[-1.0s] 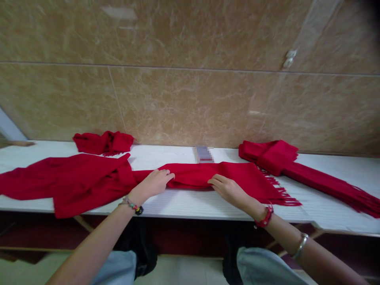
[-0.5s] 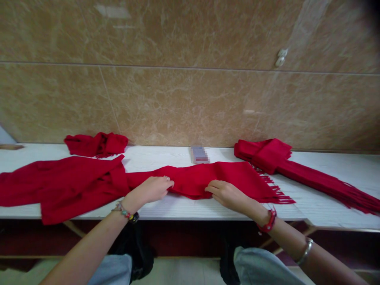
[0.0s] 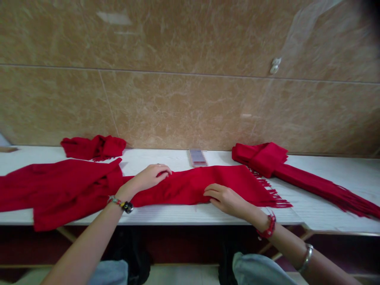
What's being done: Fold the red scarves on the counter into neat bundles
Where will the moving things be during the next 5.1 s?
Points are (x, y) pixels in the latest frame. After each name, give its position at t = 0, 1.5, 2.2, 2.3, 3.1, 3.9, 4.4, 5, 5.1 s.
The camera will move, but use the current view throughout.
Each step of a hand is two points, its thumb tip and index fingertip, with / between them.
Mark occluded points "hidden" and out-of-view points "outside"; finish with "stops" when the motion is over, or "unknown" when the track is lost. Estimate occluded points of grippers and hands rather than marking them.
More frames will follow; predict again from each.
long red fringed scarf: (175, 188) (174, 178) (177, 181) (178, 181) (179, 182) (175, 184) (173, 184) (172, 192) (172, 190)
left hand: (168, 175)/(172, 179) (195, 200)/(196, 184) (202, 198)/(218, 196) (202, 192)/(218, 192) (203, 196)/(210, 200) (235, 185)/(227, 173) (226, 184)/(215, 171) (181, 179)/(183, 173) (171, 177)/(176, 175)
right hand: (210, 198)/(202, 197) (222, 187)/(218, 174) (255, 200)/(242, 193) (255, 197)/(241, 193) (264, 200)/(253, 196) (242, 173)/(239, 165) (240, 175)/(239, 168) (217, 177)/(216, 168) (204, 180)/(202, 169)

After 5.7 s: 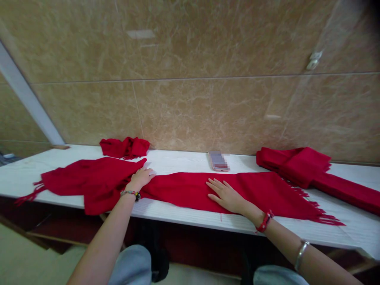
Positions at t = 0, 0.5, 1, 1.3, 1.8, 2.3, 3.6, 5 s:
long red fringed scarf: (177, 188) (174, 189) (180, 188) (179, 189) (180, 188) (190, 188) (190, 183) (191, 188)
right hand: (208, 196)/(205, 183) (208, 195)/(205, 184) (209, 194)/(206, 183) (209, 194)/(206, 183) (209, 194)/(205, 183) (209, 202)/(202, 194) (204, 189)/(201, 190) (207, 207)/(197, 200)

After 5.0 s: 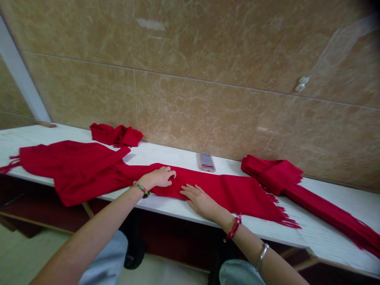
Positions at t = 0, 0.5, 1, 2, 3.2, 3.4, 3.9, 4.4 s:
long red fringed scarf: (176, 182) (176, 184) (178, 182) (177, 185) (184, 185) stops
left hand: (168, 181)/(172, 179) (176, 178)/(180, 174) (175, 187)/(175, 175) (178, 178)/(178, 170) (181, 183)/(181, 175) (194, 183)/(192, 172) unknown
right hand: (188, 201)/(179, 194) (189, 201)/(179, 193) (187, 201)/(185, 187) (187, 181)/(189, 172) (212, 189)/(214, 179) (214, 186)/(214, 175) (250, 184)/(249, 179) (213, 197)/(211, 185)

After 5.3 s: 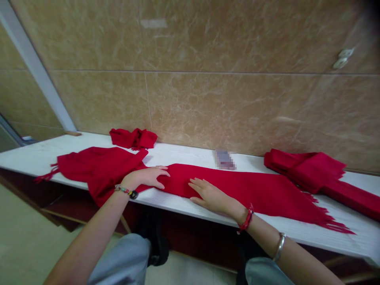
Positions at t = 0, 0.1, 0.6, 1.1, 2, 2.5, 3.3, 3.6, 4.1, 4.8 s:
long red fringed scarf: (178, 180) (177, 181) (187, 180) (192, 180) (195, 175) (230, 165) (240, 187) (247, 190) (243, 191) (247, 181)
left hand: (165, 187)/(172, 177) (166, 187)/(174, 178) (180, 181)/(182, 183) unknown
right hand: (192, 200)/(188, 184) (190, 200)/(186, 185) (202, 198)/(191, 192) (203, 195)/(201, 197) (205, 191)/(204, 195) (274, 181)/(266, 184) (331, 206)/(313, 204) (332, 207)/(314, 204) (338, 206)/(319, 203) (345, 206)/(328, 203)

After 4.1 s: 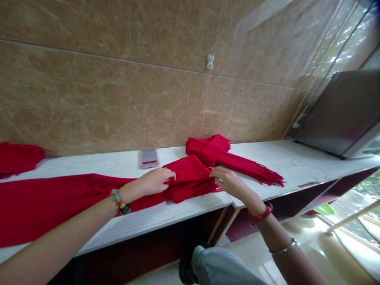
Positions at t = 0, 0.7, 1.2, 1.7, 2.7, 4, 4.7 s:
long red fringed scarf: (151, 194) (153, 182) (147, 186) (133, 191) (129, 193) (127, 197) (120, 197)
left hand: (168, 184)/(173, 185) (151, 187)/(165, 186) (172, 186)/(177, 182) (174, 198)/(171, 176) (177, 192)/(168, 172) (176, 191)/(167, 173) (169, 191)/(164, 174)
right hand: (217, 178)/(209, 180) (218, 177)/(211, 178) (207, 175)/(203, 176) (183, 179)/(182, 169) (183, 175)/(182, 167) (181, 169)/(182, 160) (178, 174)/(178, 166)

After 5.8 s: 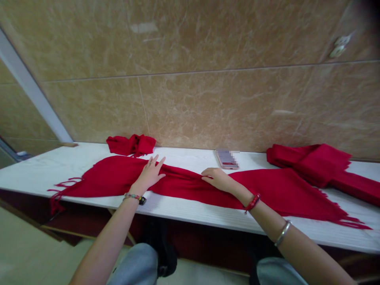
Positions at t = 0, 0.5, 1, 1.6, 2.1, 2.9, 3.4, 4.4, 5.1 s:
long red fringed scarf: (183, 184) (192, 182) (203, 188) (207, 193) (201, 178) (204, 181) (206, 180) (209, 179) (201, 182)
left hand: (164, 174)/(165, 159) (167, 167)/(175, 162) (185, 195)/(190, 192) (192, 191)/(196, 193) (186, 181)/(185, 179) (188, 187)/(190, 182) (196, 183)/(203, 181) (204, 192)/(211, 195) (194, 189)/(193, 188)
right hand: (202, 178)/(199, 180) (215, 172)/(205, 166) (227, 206)/(223, 204) (234, 200)/(224, 193) (238, 179)/(230, 175) (234, 204)/(223, 193) (236, 194)/(228, 189) (236, 198)/(235, 201) (222, 198)/(221, 200)

